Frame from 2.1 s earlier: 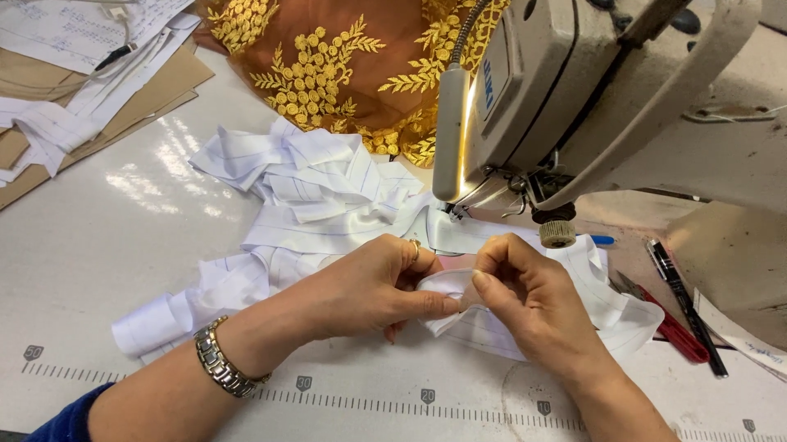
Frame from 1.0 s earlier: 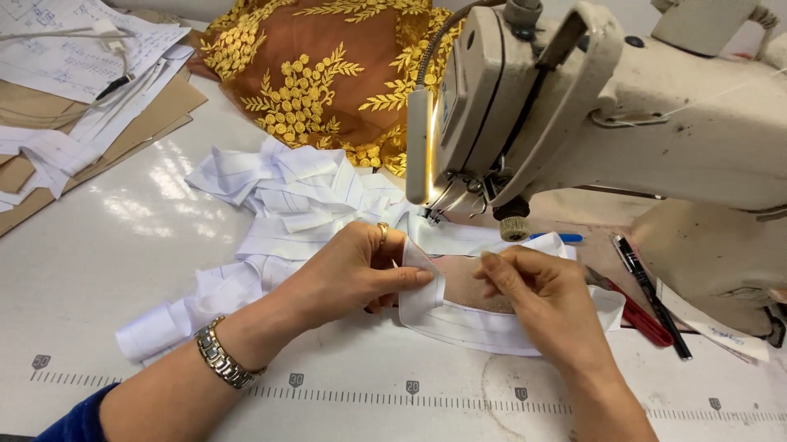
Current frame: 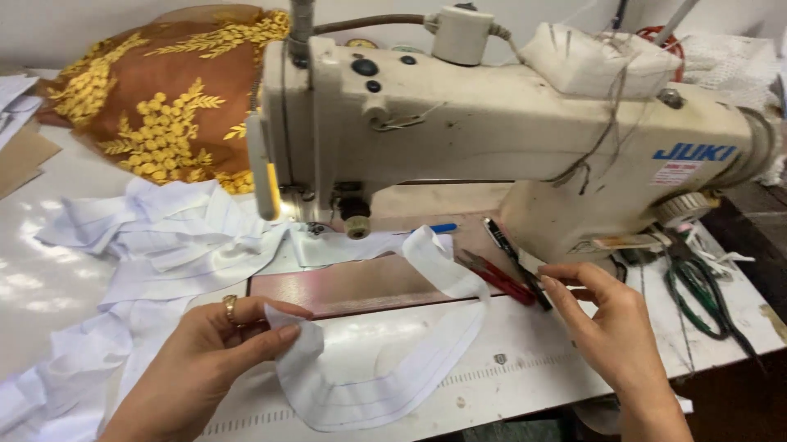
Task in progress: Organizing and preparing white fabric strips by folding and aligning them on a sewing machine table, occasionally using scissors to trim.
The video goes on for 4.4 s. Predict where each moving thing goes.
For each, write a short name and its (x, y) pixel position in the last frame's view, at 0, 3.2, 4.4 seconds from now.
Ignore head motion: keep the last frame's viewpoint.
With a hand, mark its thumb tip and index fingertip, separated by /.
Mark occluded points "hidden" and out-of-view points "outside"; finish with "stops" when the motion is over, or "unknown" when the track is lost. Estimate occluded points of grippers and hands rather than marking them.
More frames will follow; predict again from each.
white fabric strip: (369, 395) (329, 374) (332, 376)
green-handled scissors: (698, 289) (431, 329) (428, 326)
left hand: (296, 334)/(313, 326) (274, 290)/(277, 291) (271, 290)/(269, 283)
right hand: (549, 282)/(539, 277) (463, 378)/(472, 375) (469, 372)/(472, 376)

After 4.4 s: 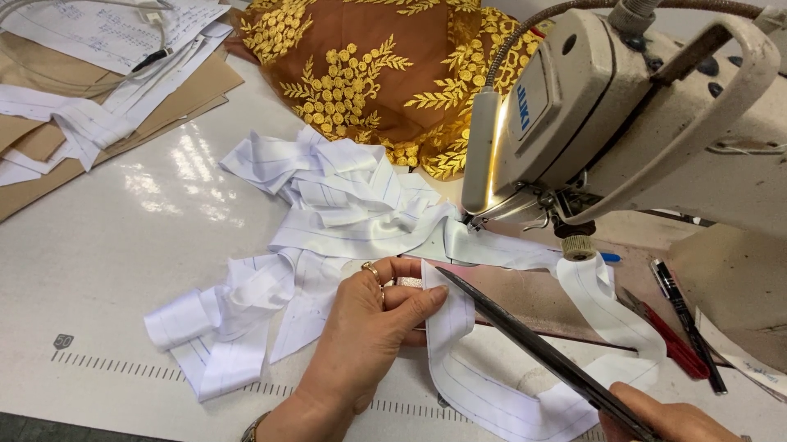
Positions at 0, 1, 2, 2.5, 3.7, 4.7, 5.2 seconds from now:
white fabric strip: (498, 403) (501, 406) (501, 407) (500, 406) (486, 376) (468, 396) (450, 386)
green-handled scissors: (553, 359) (549, 360) (550, 359) (549, 357) outside outside outside
left hand: (444, 286)/(432, 275) (444, 288)/(435, 278) (446, 290)/(438, 279) (447, 291)/(439, 276) (398, 290)/(398, 267) (437, 295)/(430, 275) (427, 301)/(426, 275)
right hand: (603, 430)/(602, 433) (592, 430)/(604, 435) (591, 420)/(607, 439) (596, 419)/(605, 436) outside outside outside/(538, 417)

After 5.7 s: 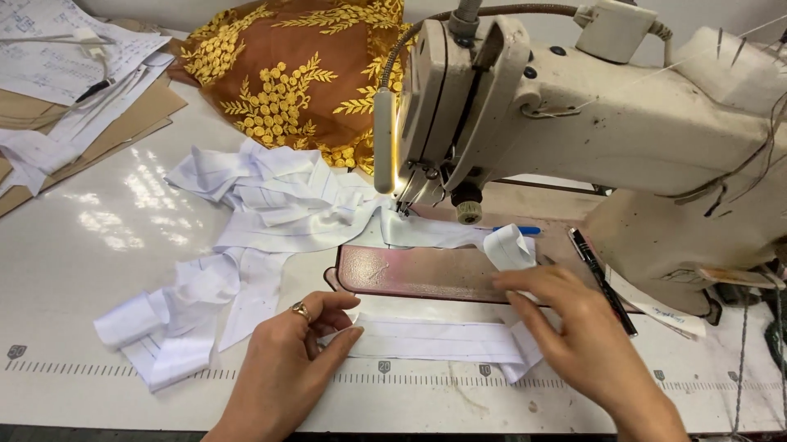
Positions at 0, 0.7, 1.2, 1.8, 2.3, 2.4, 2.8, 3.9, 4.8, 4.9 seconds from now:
white fabric strip: (449, 341) (412, 345) (423, 344) (423, 346) (421, 347) (421, 347) (421, 347) (440, 343) (471, 337) (469, 335)
small white fabric scrap: hidden hidden hidden (391, 251) (577, 357) (638, 392) outside hidden hidden hidden
left hand: (352, 333)/(355, 305) (336, 323)/(343, 300) (324, 320)/(330, 299) (326, 320)/(332, 297) (325, 318)/(328, 295) (319, 321)/(322, 295) unknown
right hand: (511, 304)/(491, 284) (413, 291)/(382, 277) (376, 290)/(382, 275) (383, 276)/(391, 275) (453, 300)/(466, 309) (624, 356)/(627, 363) outside (516, 366)/(495, 334) (579, 251)/(566, 243) (556, 232)/(541, 226)

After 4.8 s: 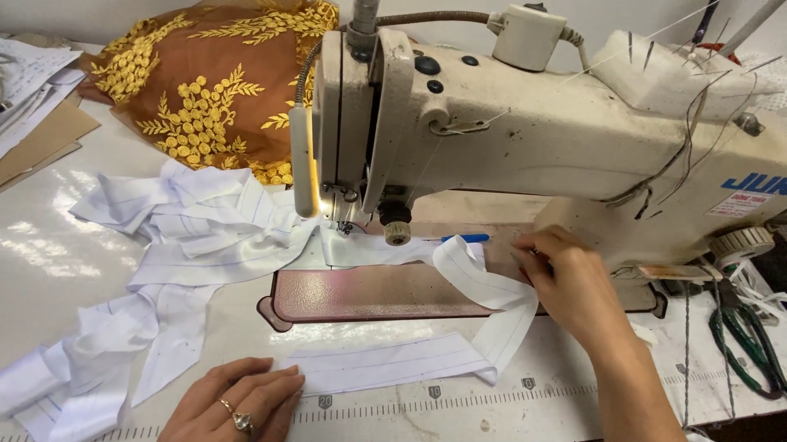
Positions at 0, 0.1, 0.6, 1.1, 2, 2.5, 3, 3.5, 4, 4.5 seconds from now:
white fabric strip: (412, 361) (409, 360) (405, 358) (413, 358) (438, 326) (422, 330) (390, 347) (464, 308) stops
long white fabric strip: (172, 331) (172, 331) (172, 331) (172, 331) (172, 331) (172, 331) (172, 331) (165, 331) (250, 309) (313, 297)
blue pen: (471, 238) (471, 238) (519, 244) (524, 254) (536, 275) (536, 275) hidden hidden hidden hidden
left hand: (295, 384)/(298, 377) (295, 378)/(298, 376) (297, 375)/(300, 372) (309, 386)/(308, 376) (367, 414)/(371, 379) (373, 415)/(374, 379) (292, 388)/(295, 355) (125, 360)/(125, 346) (279, 356)/(270, 356) (275, 318)/(266, 297)
right hand: (525, 256)/(513, 248) (503, 237)/(488, 231) (541, 259)/(532, 256) (516, 240)/(503, 241) (509, 321)/(489, 304) (474, 340)/(457, 317) (428, 303)/(413, 291) (378, 283)/(371, 278) (338, 342)/(323, 305) (362, 320)/(341, 320)

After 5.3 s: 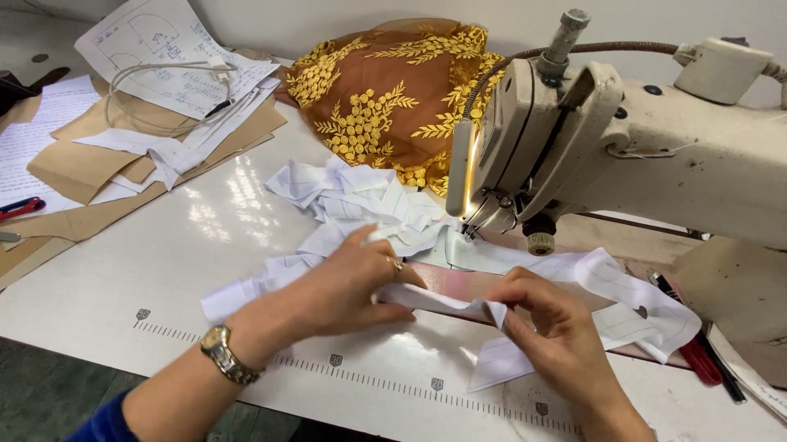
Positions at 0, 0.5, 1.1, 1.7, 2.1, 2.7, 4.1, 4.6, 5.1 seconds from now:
long white fabric strip: (437, 301) (379, 204) (314, 176) (290, 225) (267, 240) (354, 276) (299, 191) (371, 382) (414, 297)
left hand: (410, 322)/(429, 297) (253, 143)/(266, 132) (58, 7)/(68, 1) (74, 110)/(73, 108) unknown
right hand: (494, 310)/(480, 306) (536, 278)/(529, 278) (512, 292)/(510, 305) (515, 285)/(505, 289) (508, 288)/(500, 300) (500, 305)/(494, 305) (539, 320)/(518, 326) (492, 354)/(478, 358) (471, 364)/(461, 365)

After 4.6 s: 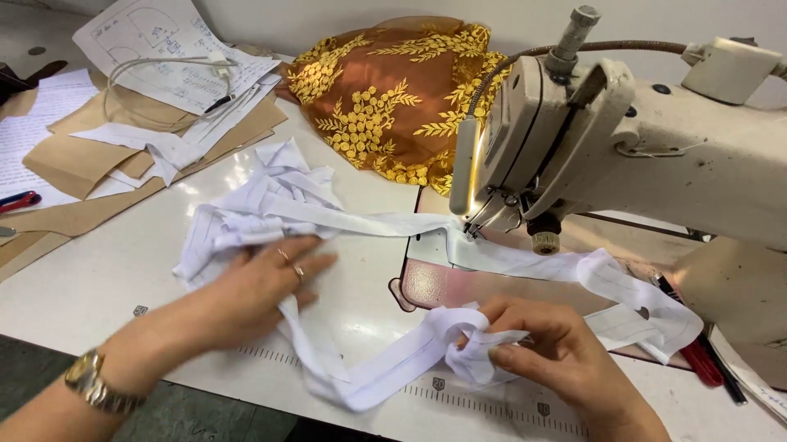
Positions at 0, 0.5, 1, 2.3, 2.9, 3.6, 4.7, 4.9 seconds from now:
long white fabric strip: (369, 381) (414, 295) (353, 263) (446, 329) (446, 336) stops
left hand: (303, 296)/(333, 255) (380, 336)/(417, 258) (250, 205)/(285, 173) (472, 299)/(469, 311) (484, 305)/(471, 318) stops
right hand: (492, 352)/(478, 357) (471, 363)/(460, 364) (485, 306)/(475, 313) (501, 302)/(494, 305) (494, 306)/(488, 313) (515, 295)/(498, 296) (503, 299)/(496, 306) (503, 298)/(498, 307)

